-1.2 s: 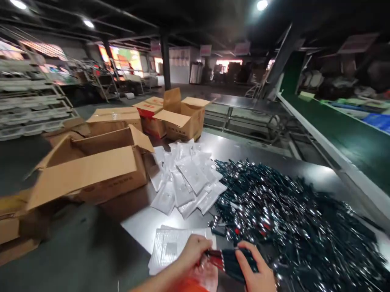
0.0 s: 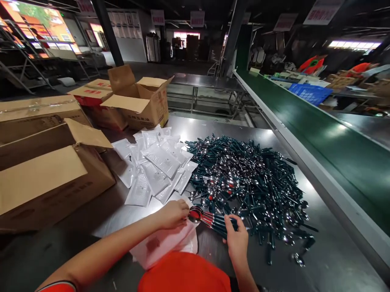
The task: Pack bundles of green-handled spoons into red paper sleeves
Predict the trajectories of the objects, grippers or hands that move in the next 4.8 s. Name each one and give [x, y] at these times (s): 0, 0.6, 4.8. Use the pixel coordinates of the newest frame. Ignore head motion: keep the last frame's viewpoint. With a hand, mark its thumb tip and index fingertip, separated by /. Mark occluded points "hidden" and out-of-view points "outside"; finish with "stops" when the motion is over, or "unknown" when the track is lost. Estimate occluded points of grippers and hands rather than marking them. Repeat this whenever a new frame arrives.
bundle of green-handled spoons: [214, 221] [203, 216] hidden
white padded sleeve: [166, 235] [201, 210] hidden
left hand: [185, 225]/[188, 222] [196, 227]/[207, 230] unknown
right hand: [224, 215]/[225, 218] [220, 224]/[229, 191] unknown

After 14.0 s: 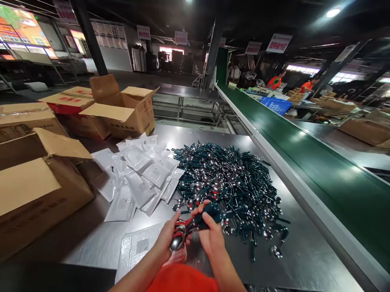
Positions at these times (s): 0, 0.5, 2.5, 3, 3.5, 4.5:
bundle of green-handled spoons: [194, 224] [191, 233] [163, 217] [170, 211] [177, 218] [175, 217]
green-handled spoon: hidden hidden [251, 235] [213, 223] [190, 225] hidden
left hand: [182, 210]/[188, 223] [183, 229]/[188, 241] [166, 224]/[161, 230] [168, 206]/[172, 217] [172, 211]/[179, 222] [173, 210]/[179, 223]
right hand: [201, 213]/[203, 206] [193, 224]/[195, 222] [247, 241]/[250, 246] [220, 239]/[213, 223] [209, 223]/[191, 221] [190, 228]/[181, 225]

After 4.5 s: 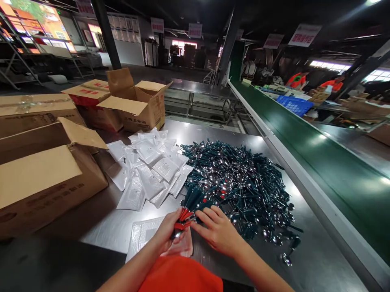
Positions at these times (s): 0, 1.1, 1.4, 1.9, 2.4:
bundle of green-handled spoons: [186, 213] [189, 221] [190, 220] [193, 227] [189, 235]
left hand: [183, 206]/[189, 219] [182, 214]/[185, 229] [183, 217]/[185, 233] [186, 223]/[183, 236] [189, 226]/[186, 243]
right hand: [201, 225]/[192, 222] [210, 218]/[209, 221] [212, 217]/[205, 201] [207, 221]/[205, 203] [202, 219]/[199, 216]

